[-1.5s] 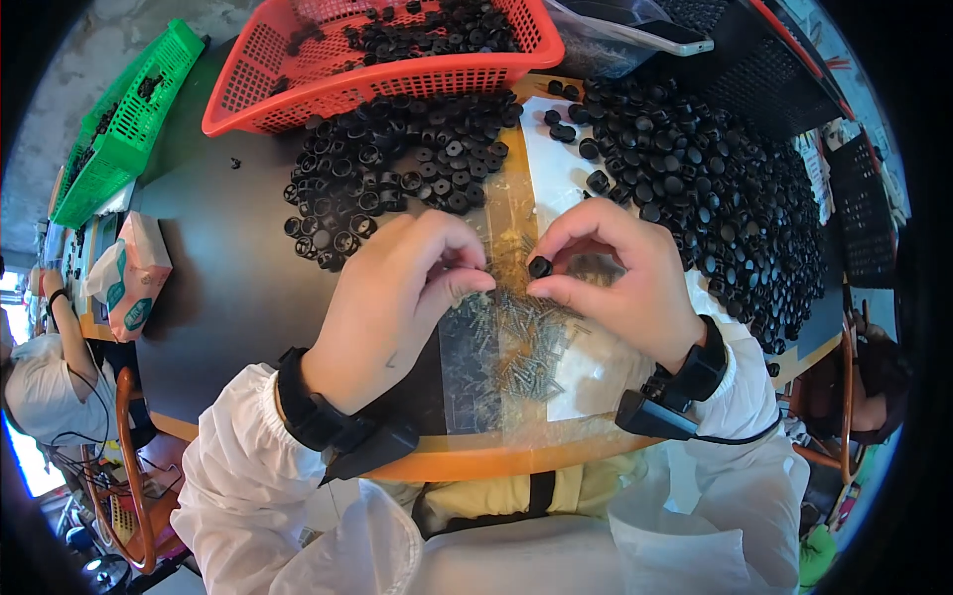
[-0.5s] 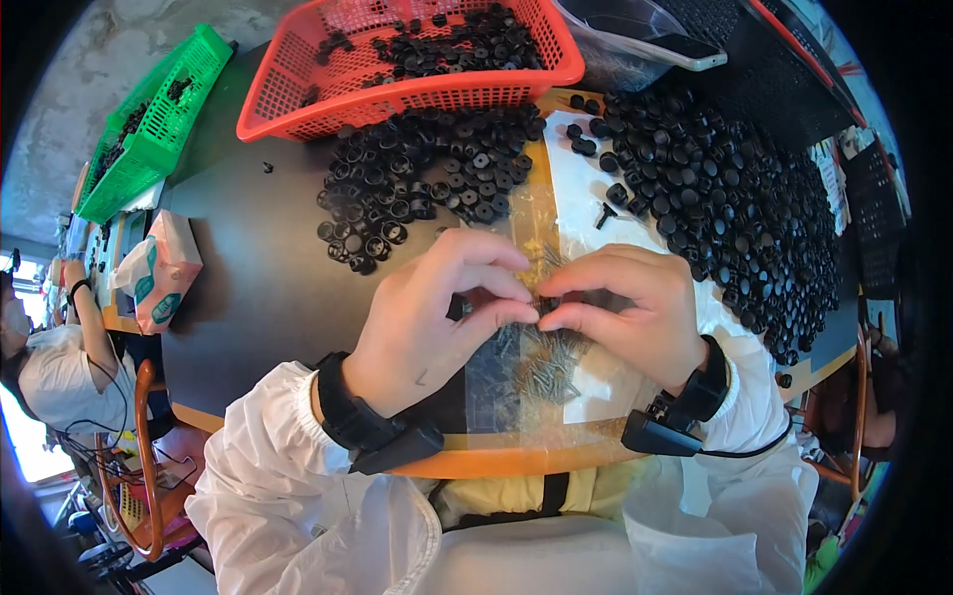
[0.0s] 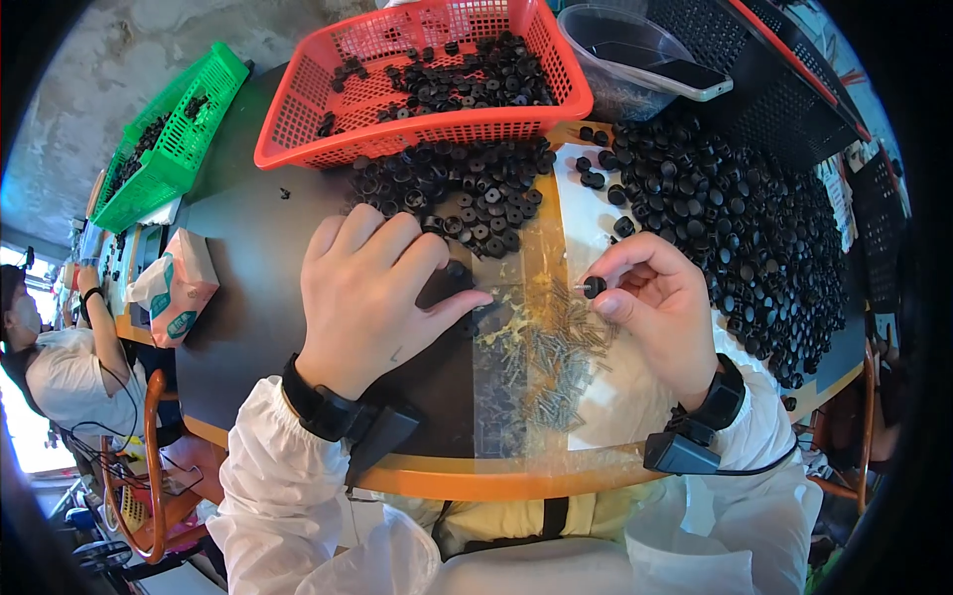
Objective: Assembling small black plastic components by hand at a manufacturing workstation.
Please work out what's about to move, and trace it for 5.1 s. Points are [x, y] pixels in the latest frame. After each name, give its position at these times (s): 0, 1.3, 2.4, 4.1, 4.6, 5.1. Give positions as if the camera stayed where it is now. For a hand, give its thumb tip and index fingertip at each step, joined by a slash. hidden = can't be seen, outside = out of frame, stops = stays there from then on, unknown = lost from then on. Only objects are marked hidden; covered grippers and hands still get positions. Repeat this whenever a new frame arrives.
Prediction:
black plastic cap: [594, 287] [569, 308] [548, 330] [556, 355] hidden hidden
small metal pin: [579, 289] [555, 309] hidden hidden hidden hidden
black plastic wheel disc: hidden [483, 287] [531, 332] [542, 359] hidden hidden
left hand: [464, 293]/[429, 271] [473, 301]/[491, 274] [515, 351]/[520, 312] [520, 365]/[544, 335] [531, 381]/[546, 375] [518, 343]/[530, 321]
right hand: [593, 306]/[598, 270] [566, 328]/[576, 290] [551, 347]/[559, 311] [549, 383]/[535, 327] [566, 373]/[542, 362] [697, 199]/[702, 154]

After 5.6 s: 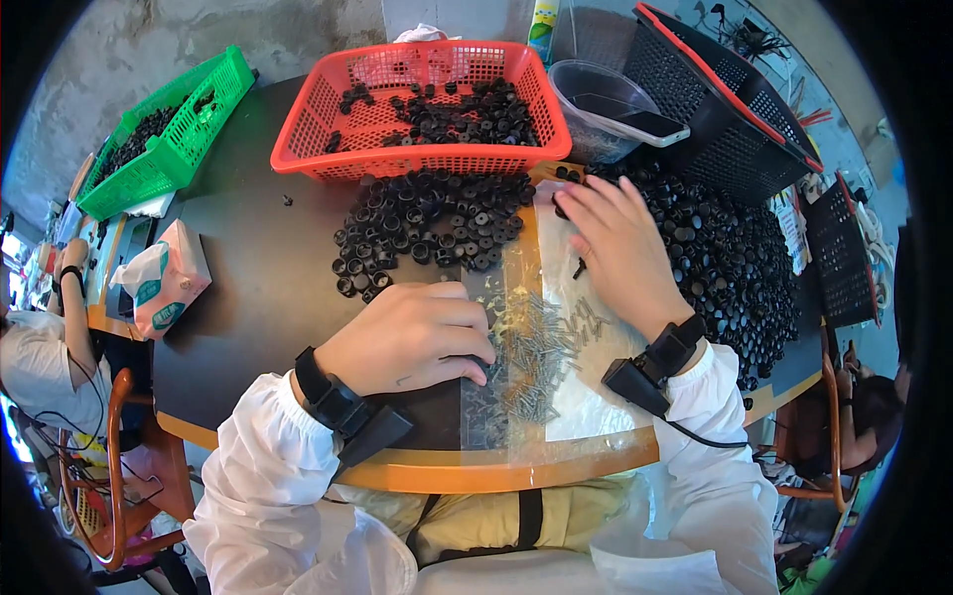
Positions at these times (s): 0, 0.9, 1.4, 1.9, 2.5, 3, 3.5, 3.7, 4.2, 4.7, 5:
black plastic cap: hidden [531, 281] [510, 297] stops
black plastic cap: hidden hidden [548, 264] [536, 292] [526, 303] [512, 320] [516, 325] [536, 295] [529, 295] [517, 305] [510, 315]
black plastic wheel disc: hidden hidden hidden hidden hidden hidden hidden hidden hidden [374, 292] [460, 304]
left hand: [478, 380]/[483, 361] [484, 363]/[488, 343] [483, 377]/[499, 350] [479, 351]/[482, 337] [479, 312]/[487, 292] [481, 324]/[489, 307] [489, 337]/[504, 312] [471, 352]/[472, 296] [428, 331]/[437, 288] [367, 312]/[367, 276] [453, 323]/[462, 292]
right hand: [574, 245]/[565, 201] [545, 293]/[541, 274] [558, 276]/[553, 255] [547, 305]/[543, 276] [531, 318]/[528, 287] [517, 339]/[510, 307] [519, 339]/[511, 302] [538, 314]/[535, 279] [532, 314]/[529, 285] [521, 323]/[517, 295] [515, 332]/[510, 303]

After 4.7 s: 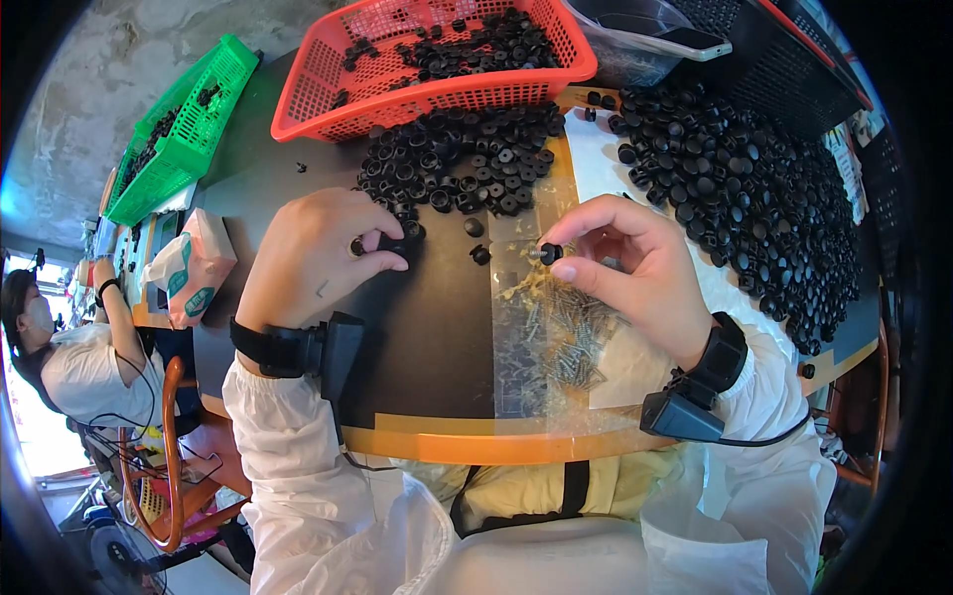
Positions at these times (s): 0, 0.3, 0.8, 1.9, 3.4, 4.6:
black plastic cap: [551, 253] [543, 265] [534, 274] [538, 280] [559, 342] [556, 357]
black plastic wheel disc: [398, 248] [486, 255] [513, 274] [520, 280] [545, 340] [540, 357]
left hand: [392, 271]/[387, 233] [481, 277]/[487, 241] [503, 296]/[511, 250] [499, 303]/[509, 261] [516, 348]/[538, 329] [520, 349]/[551, 332]
right hand: [556, 274]/[551, 241] [549, 285]/[541, 251] [544, 291]/[544, 253] [544, 295]/[549, 260] [550, 363]/[525, 320] [553, 372]/[520, 334]

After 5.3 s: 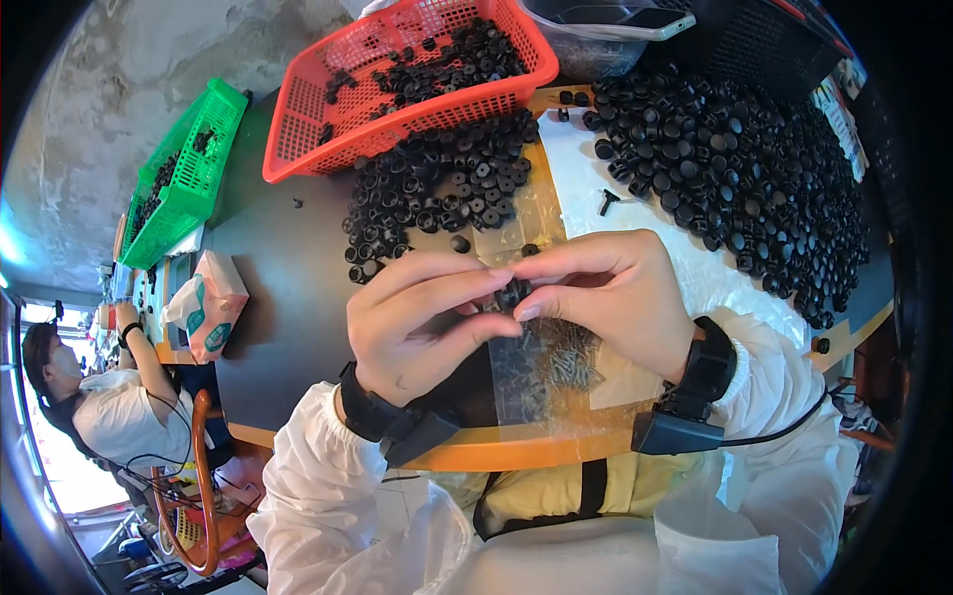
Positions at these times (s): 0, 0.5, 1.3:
black plastic cap: [520, 295] [523, 313] [525, 332]
black plastic wheel disc: [506, 297] [505, 315] [511, 332]
left hand: [510, 326]/[505, 279] [501, 333]/[503, 294] [505, 335]/[518, 307]
right hand: [524, 304]/[507, 272] [530, 321]/[517, 289] [529, 358]/[503, 314]

